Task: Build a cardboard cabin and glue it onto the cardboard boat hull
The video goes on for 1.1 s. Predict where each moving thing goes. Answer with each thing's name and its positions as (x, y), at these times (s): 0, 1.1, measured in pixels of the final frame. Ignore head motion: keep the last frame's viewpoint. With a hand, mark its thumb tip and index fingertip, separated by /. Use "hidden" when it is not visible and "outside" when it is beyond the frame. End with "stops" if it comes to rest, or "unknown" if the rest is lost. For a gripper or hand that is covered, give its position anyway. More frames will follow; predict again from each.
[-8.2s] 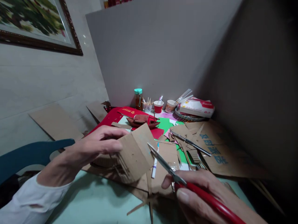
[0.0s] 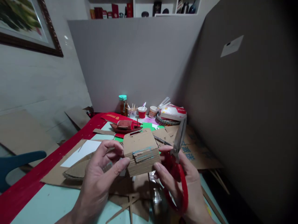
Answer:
red-handled scissors: (175, 158) (168, 155)
left hand: (129, 155)/(121, 152) (132, 162)/(131, 163)

